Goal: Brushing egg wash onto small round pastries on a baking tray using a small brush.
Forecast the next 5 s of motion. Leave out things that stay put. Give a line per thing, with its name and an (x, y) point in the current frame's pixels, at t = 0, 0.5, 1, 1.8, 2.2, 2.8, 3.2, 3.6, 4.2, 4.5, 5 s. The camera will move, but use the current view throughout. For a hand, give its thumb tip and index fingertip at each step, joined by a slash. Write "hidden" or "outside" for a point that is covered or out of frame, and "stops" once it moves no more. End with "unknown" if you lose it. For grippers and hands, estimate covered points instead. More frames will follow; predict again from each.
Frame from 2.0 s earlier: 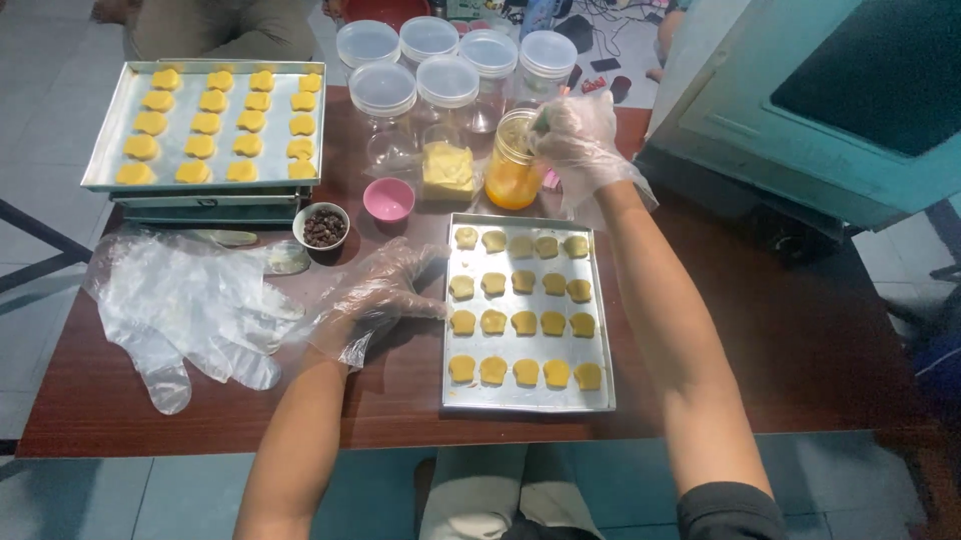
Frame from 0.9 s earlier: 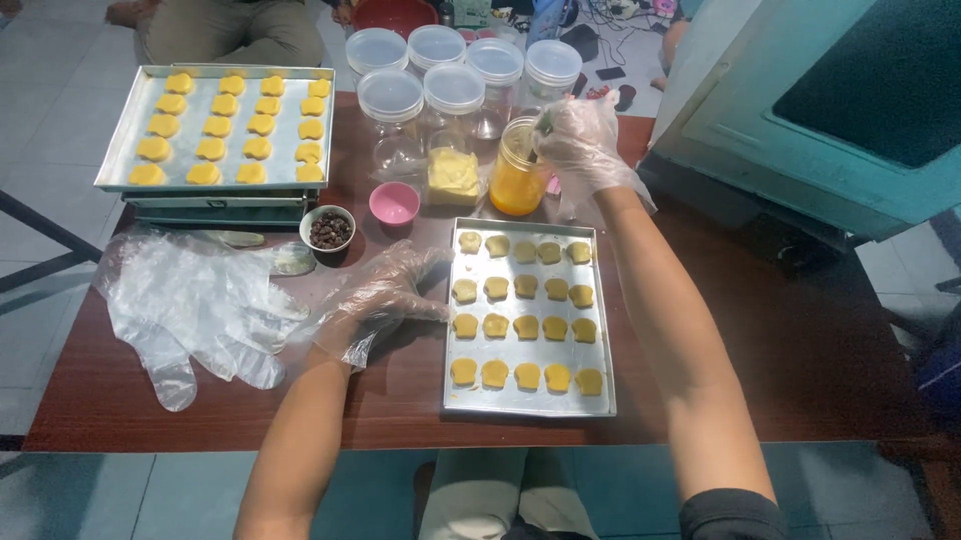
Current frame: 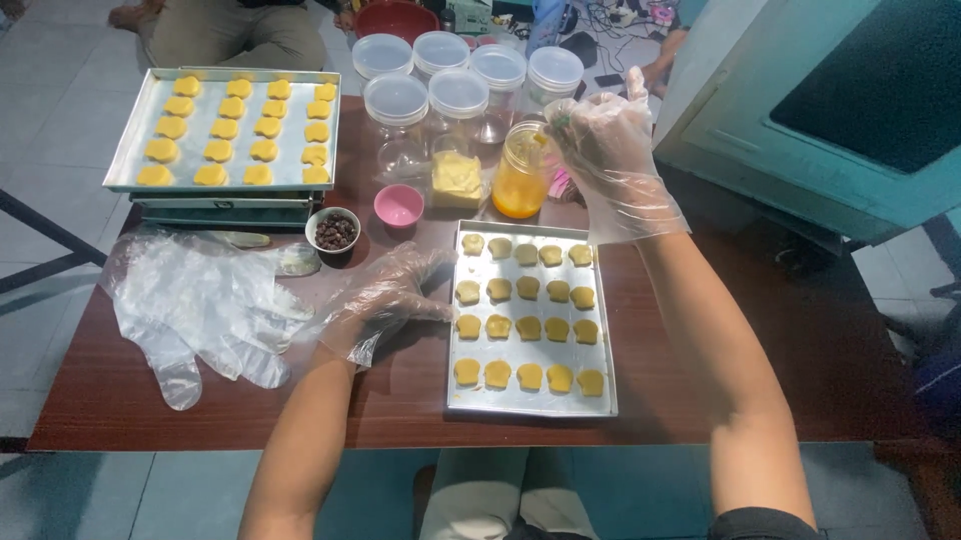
small green-handled pastry brush: (553, 126) (567, 127) (576, 122) (548, 232) (558, 254) (559, 254) (549, 261) (549, 264) (544, 270) (553, 263) (560, 260)
left hand: (458, 315)/(466, 274) (457, 317)/(460, 288) (465, 317)/(472, 271) (487, 329)/(477, 280) (488, 329)/(479, 275) (475, 326)/(467, 270) (481, 325)/(471, 270) (470, 324)/(467, 267) (487, 328)/(485, 271) (484, 327)/(483, 269) (479, 322)/(472, 278)
right hand: (551, 105)/(579, 135) (542, 116)/(582, 131) (569, 107)/(577, 111) (567, 221)/(567, 212) (562, 236)/(568, 227) (551, 250)/(568, 247) (529, 269)/(547, 256) (524, 268)/(543, 257) (524, 271)/(540, 260) (531, 263)/(548, 253) (542, 266)/(555, 258)

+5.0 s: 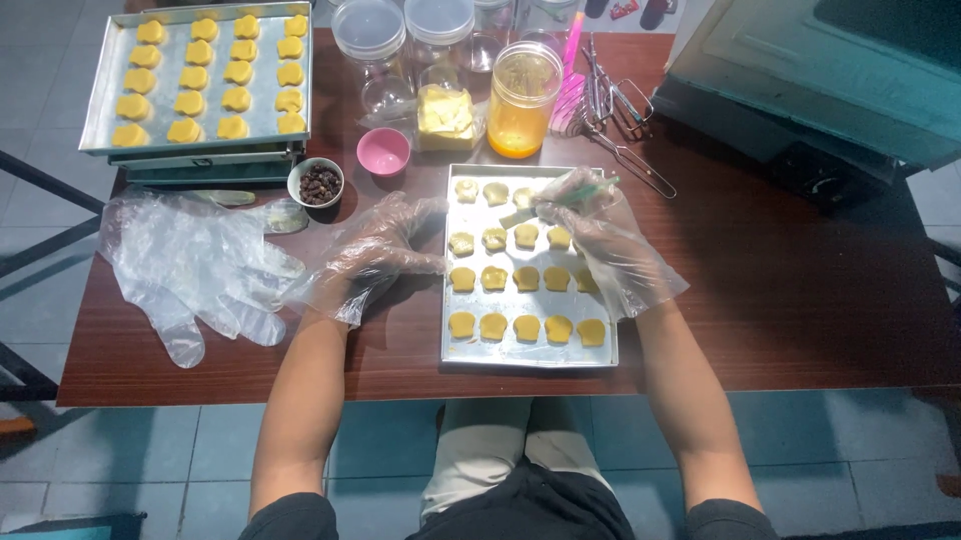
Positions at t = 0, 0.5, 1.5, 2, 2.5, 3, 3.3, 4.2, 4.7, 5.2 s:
small green-handled pastry brush: (553, 202) (557, 197) (539, 227) (539, 233) (544, 234) (544, 204) (540, 214) (541, 217) (538, 229) (540, 232)
left hand: (464, 273)/(459, 227) (461, 276)/(455, 224) (461, 276)/(455, 212) (458, 279)/(457, 210) (466, 280)/(461, 216) (470, 280)/(467, 210) (464, 282)/(463, 206) (462, 279)/(460, 207) (472, 280)/(469, 209) (469, 280)/(469, 214)
right hand: (533, 210)/(546, 201) (545, 203)/(547, 189) (518, 234)/(515, 230) (517, 247)/(515, 241) (517, 246)/(515, 245) (526, 201)/(538, 196) (514, 214)/(519, 213) (515, 217)/(516, 219) (517, 235)/(518, 234) (522, 240)/(520, 242)

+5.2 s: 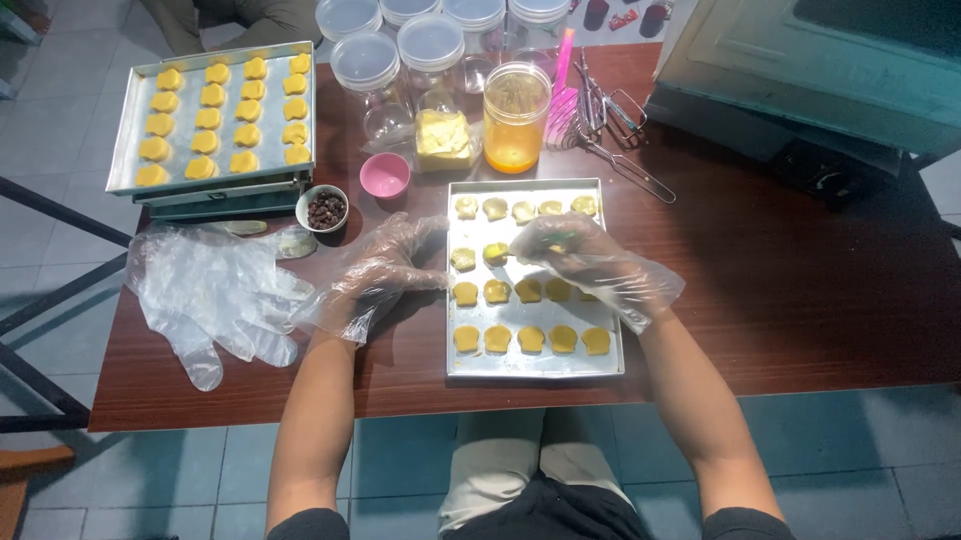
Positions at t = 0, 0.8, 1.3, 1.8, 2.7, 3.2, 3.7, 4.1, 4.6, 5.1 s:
small green-handled pastry brush: (536, 243) (537, 224) (533, 237) (534, 245) (537, 234) (538, 223) (536, 225) (533, 222) (534, 227) (537, 233)
right hand: (519, 252)/(517, 254) (525, 214)/(534, 204) (516, 244)/(517, 241) (511, 252)/(511, 251) (523, 236)/(523, 231) (522, 225)/(524, 221) (512, 230)/(514, 223) (514, 220)/(515, 215) (510, 231)/(509, 225) (515, 233)/(511, 231)

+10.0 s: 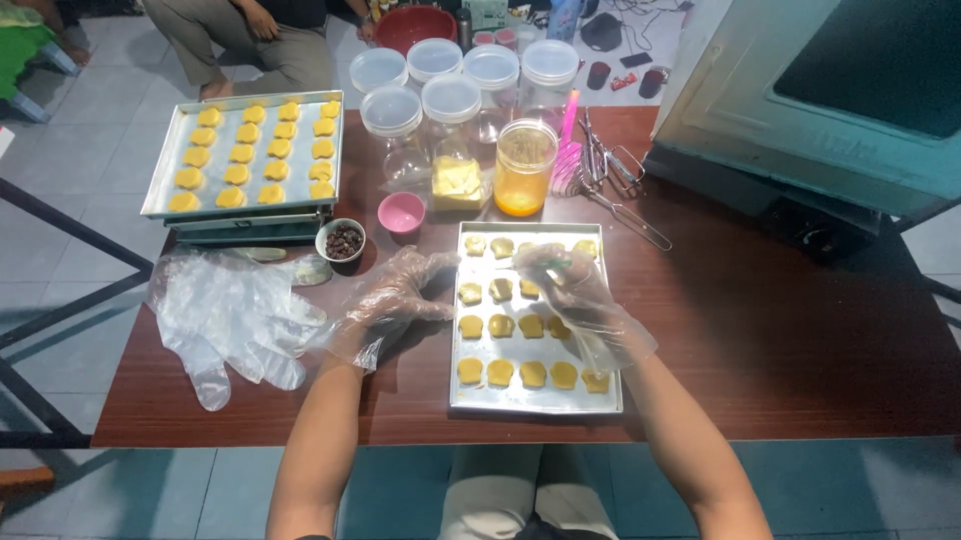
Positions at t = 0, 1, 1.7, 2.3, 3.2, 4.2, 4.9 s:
left hand: (469, 327)/(476, 266) (461, 320)/(457, 285) (468, 320)/(466, 287) (472, 321)/(468, 292) (465, 328)/(459, 299) (469, 322)/(460, 293) (470, 322)/(461, 289)
right hand: (517, 268)/(518, 266) (515, 267)/(517, 275) (521, 268)/(522, 268) (523, 261)/(527, 258) (516, 272)/(519, 272) (510, 271)/(514, 268) (532, 248)/(539, 234)

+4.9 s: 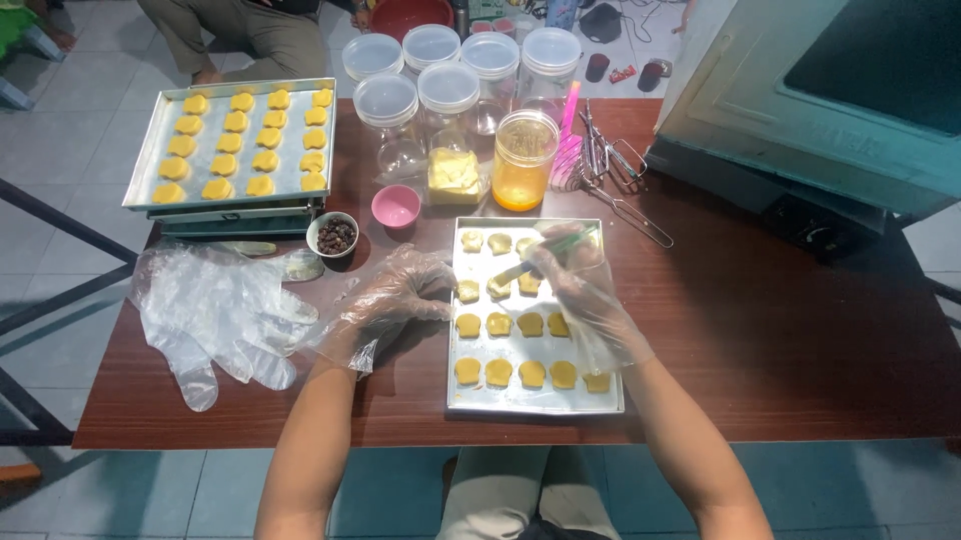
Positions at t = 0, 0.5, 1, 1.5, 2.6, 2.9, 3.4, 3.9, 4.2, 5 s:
right hand: (529, 244)/(537, 230) (526, 251)/(530, 251) (531, 241)/(538, 240) (540, 237)/(549, 232) (523, 255)/(537, 243) (518, 259)/(536, 236) (516, 262)/(532, 230) (524, 257)/(540, 223) (511, 259)/(529, 223) (518, 251)/(539, 231)

